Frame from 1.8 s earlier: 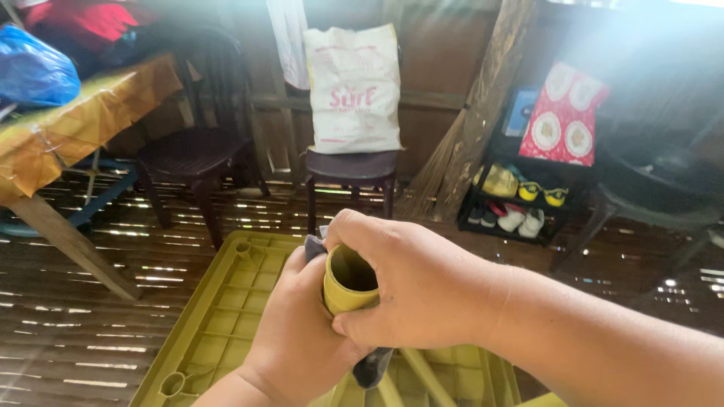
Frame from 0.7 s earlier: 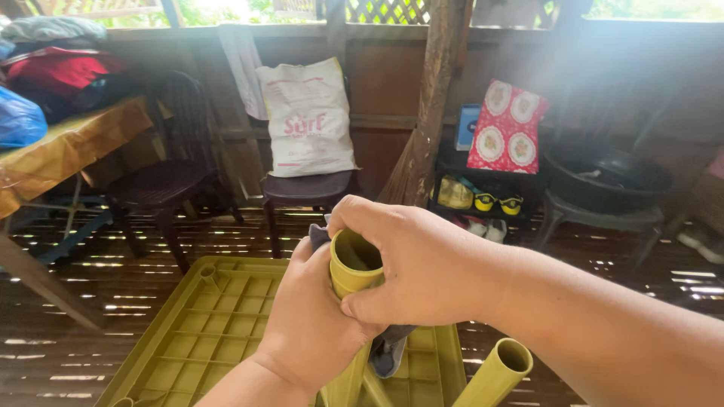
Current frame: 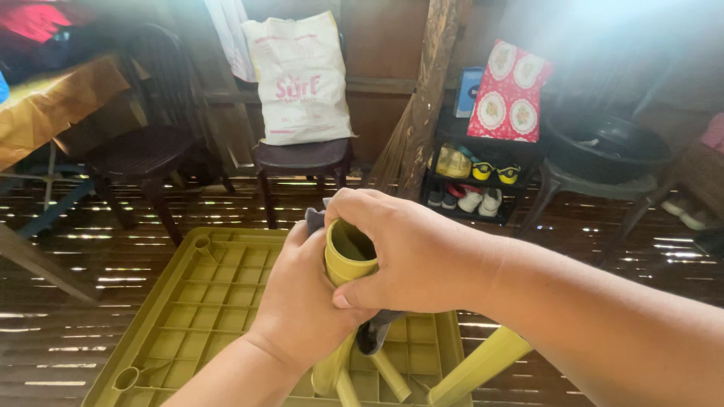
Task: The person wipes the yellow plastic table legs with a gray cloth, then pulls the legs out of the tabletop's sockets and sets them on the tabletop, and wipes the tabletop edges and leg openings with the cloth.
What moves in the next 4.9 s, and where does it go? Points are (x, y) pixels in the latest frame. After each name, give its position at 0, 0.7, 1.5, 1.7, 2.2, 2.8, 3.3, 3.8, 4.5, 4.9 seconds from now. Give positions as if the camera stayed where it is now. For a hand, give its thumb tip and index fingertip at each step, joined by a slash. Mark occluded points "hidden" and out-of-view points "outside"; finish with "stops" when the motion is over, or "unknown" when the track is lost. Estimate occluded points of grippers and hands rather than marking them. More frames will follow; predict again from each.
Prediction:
gray cloth: (373, 330) (428, 208) (430, 232) (426, 228) (449, 202) (534, 225) (542, 222) (547, 195) (536, 146) (502, 138)
yellow plastic table leg: (342, 311) (456, 253) (473, 255) (465, 262) (485, 251) (529, 225) (533, 219) (544, 195) (570, 130) (542, 130)
left hand: (383, 291)/(367, 245) (472, 245)/(423, 186) (453, 253)/(421, 213) (467, 267)/(434, 225) (497, 243)/(474, 212) (527, 217)/(508, 188) (539, 214)/(521, 183) (552, 189)/(519, 162) (531, 128)/(525, 115) (490, 124)/(491, 116)
right hand: (341, 303)/(328, 218) (475, 232)/(463, 177) (483, 235)/(474, 188) (474, 259)/(465, 209) (501, 231)/(475, 185) (548, 210)/(522, 165) (549, 201)/(526, 157) (562, 168)/(539, 130) (571, 123)/(558, 93) (541, 123)/(529, 95)

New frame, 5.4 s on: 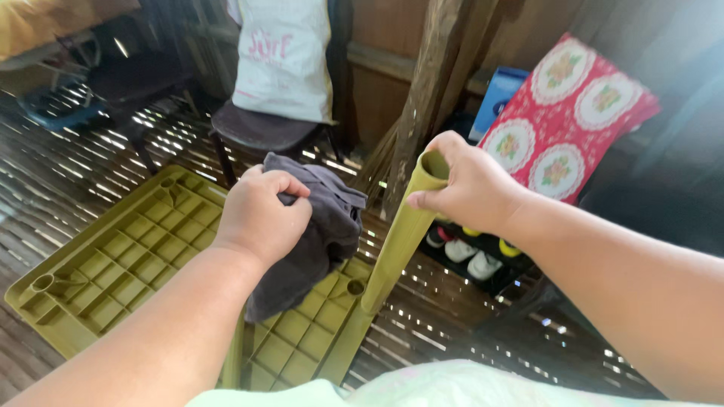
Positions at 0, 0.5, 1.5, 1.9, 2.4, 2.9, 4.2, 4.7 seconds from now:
gray cloth: (320, 232) (320, 230) (339, 224) (373, 222) (358, 191) (343, 182) (343, 174) (354, 173)
yellow plastic table leg: (402, 237) (383, 220) (398, 223) (396, 205) (379, 199) (364, 191) (366, 184) (374, 187)
left hand: (302, 201)/(303, 196) (306, 208)/(304, 206) (321, 207)/(318, 205) (366, 214)/(358, 202) (381, 214)/(372, 193) (368, 210)/(359, 188) (374, 203)/(361, 181) (377, 206)/(371, 188)
right hand: (410, 202)/(427, 166) (389, 200)/(400, 170) (410, 220)/(405, 184) (397, 207)/(390, 178) (384, 213)/(372, 185) (367, 201)/(364, 182) stops

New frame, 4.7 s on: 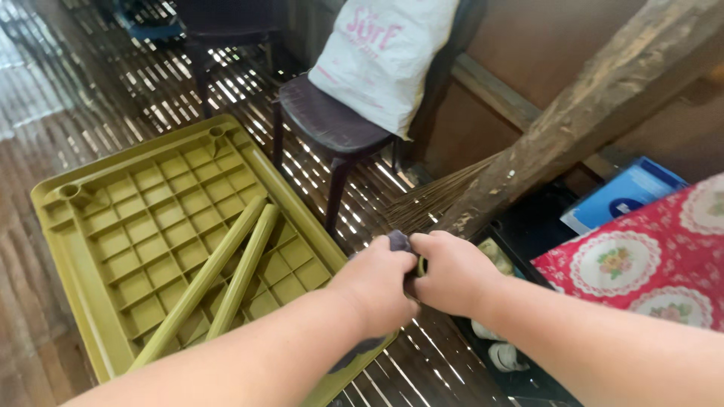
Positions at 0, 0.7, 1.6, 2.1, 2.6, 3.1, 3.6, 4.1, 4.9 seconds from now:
gray cloth: (399, 249) (353, 327) (409, 235) (418, 227) (409, 222) (423, 220) (352, 223) (383, 296) (369, 302)
yellow plastic table leg: (419, 274) (405, 285) (412, 284) (424, 276) (423, 273) (429, 280) (420, 279) (425, 275) (408, 287)
left hand: (415, 310)/(414, 274) (400, 296)/(403, 260) (396, 287)/(407, 257) (406, 275)/(409, 253) (424, 289)/(400, 251) (420, 282)/(414, 263) (412, 292)/(398, 268) (419, 282)/(407, 259) (412, 287)/(401, 262)
right hand: (408, 283)/(414, 260) (398, 267)/(406, 252) (407, 289)/(410, 231) (445, 313)/(429, 232) (452, 306)/(429, 246) (430, 274)/(429, 277) (434, 307)/(415, 266) (445, 274)/(420, 256) (436, 283)/(426, 259)

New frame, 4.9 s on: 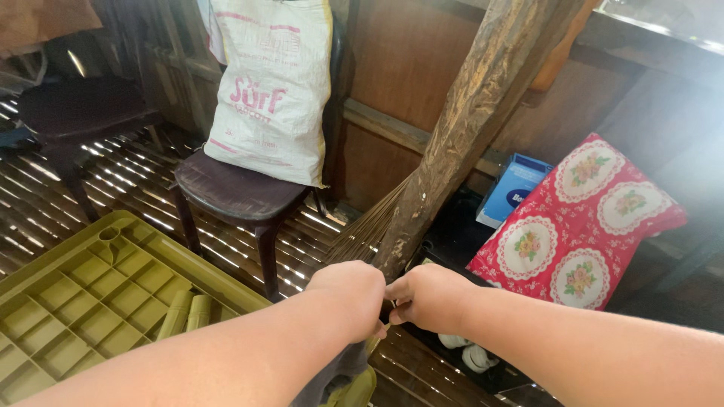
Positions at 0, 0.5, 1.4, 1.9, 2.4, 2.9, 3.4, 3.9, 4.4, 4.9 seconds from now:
gray cloth: (339, 369) (339, 370) (281, 404) outside outside outside outside outside (314, 395) (324, 371)
yellow plastic table leg: (373, 337) (379, 333) (353, 355) (353, 354) (355, 349) (355, 352) (360, 343) (359, 350) (365, 319) (371, 325)
left hand: (377, 337)/(359, 315) (370, 320)/(360, 312) (305, 352)/(290, 330) (322, 364)/(311, 339) (322, 374)/(310, 354) (319, 394)/(307, 366) (311, 395)/(298, 367) (315, 402)/(302, 375) (331, 347)/(325, 316) (330, 301)/(333, 253)
right hand: (397, 322)/(381, 302) (402, 313)/(387, 298) (356, 322)/(367, 307) (349, 311)/(358, 305) (351, 300)/(365, 288) (354, 305)/(365, 288) (357, 290)/(368, 284) (356, 289)/(367, 286) (378, 317)/(373, 254) (399, 336)/(393, 288)

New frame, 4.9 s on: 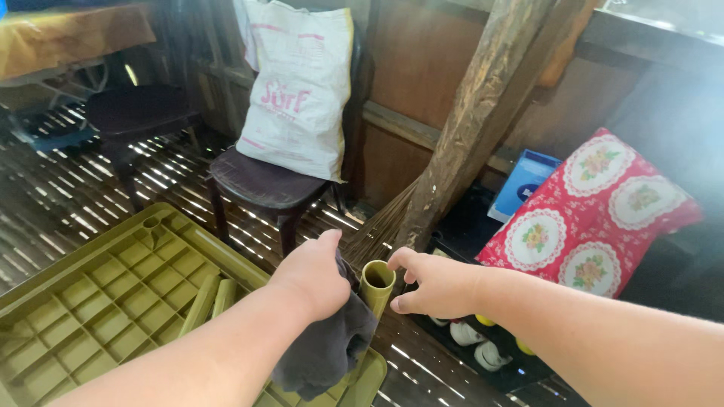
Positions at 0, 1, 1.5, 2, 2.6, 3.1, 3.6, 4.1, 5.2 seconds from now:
gray cloth: (328, 339) (336, 367) (334, 373) (331, 368) (334, 375) (332, 375) (332, 379) (299, 305) (338, 251)
yellow plastic table leg: (372, 300) (362, 308) (366, 314) (364, 304) (365, 309) (363, 309) (356, 288) (331, 232) (404, 63)
left hand: (334, 277)/(337, 235) (372, 335)/(362, 292) (385, 350)/(368, 298) (375, 334)/(366, 301) (384, 340)/(365, 302) (380, 338)/(368, 308) (379, 291)/(366, 278) (345, 188)/(328, 183) (367, 120)/(338, 55)
right hand: (397, 308)/(393, 268) (356, 299)/(365, 282) (363, 319)/(366, 300) (355, 300)/(367, 283) (355, 311)/(368, 290) (347, 308)/(368, 287) (345, 290)/(344, 245) (375, 301)/(362, 260) (359, 203)/(341, 182)

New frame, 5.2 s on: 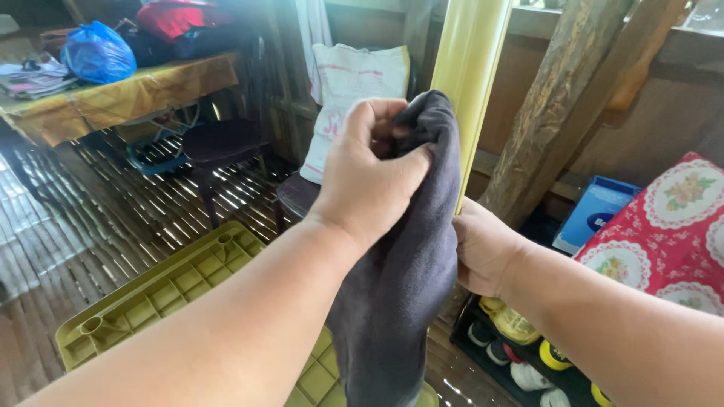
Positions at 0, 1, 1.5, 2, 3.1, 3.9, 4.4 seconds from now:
gray cloth: (398, 260) (384, 324) (368, 296) (365, 207) (351, 236) (359, 235) (361, 245)
yellow plastic table leg: (462, 102) (450, 144) (401, 141) (356, 127) (350, 141) (374, 157) (373, 158)
left hand: (429, 148)/(405, 97) (373, 220)/(385, 231) (411, 226)/(367, 175) (316, 75)/(331, 70) (324, 125)/(329, 111) (355, 132)/(325, 108) (363, 144)/(330, 115)
right hand: (417, 220)/(401, 202) (438, 148)/(420, 135) (399, 96)/(384, 92) (405, 214)/(380, 233) (383, 276)/(373, 217) (377, 248)/(379, 185) (365, 237)/(372, 175)

